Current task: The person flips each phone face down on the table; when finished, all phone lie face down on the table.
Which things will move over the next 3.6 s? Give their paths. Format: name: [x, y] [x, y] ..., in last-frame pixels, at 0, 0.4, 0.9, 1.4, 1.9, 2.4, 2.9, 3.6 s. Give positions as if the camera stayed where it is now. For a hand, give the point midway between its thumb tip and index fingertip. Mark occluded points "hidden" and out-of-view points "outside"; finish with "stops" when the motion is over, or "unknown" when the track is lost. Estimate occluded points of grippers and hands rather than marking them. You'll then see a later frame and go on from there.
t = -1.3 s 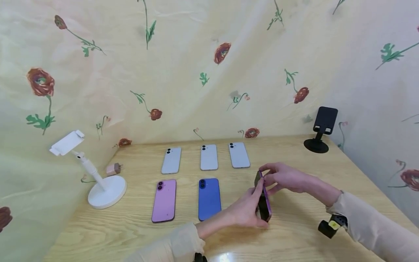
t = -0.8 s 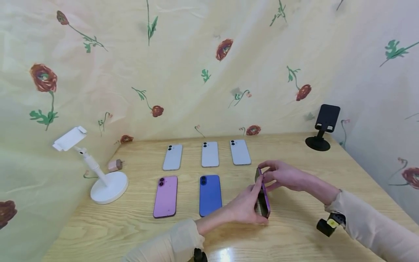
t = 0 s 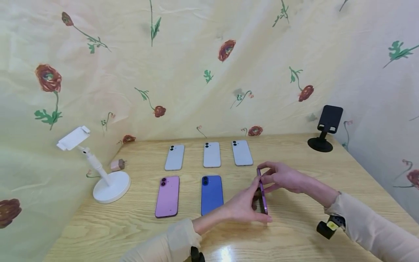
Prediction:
left hand: [274, 195] [268, 196] [265, 194] [261, 196] stops
right hand: [265, 175] [262, 178] [264, 182] [267, 189] [267, 188] [264, 188] stops

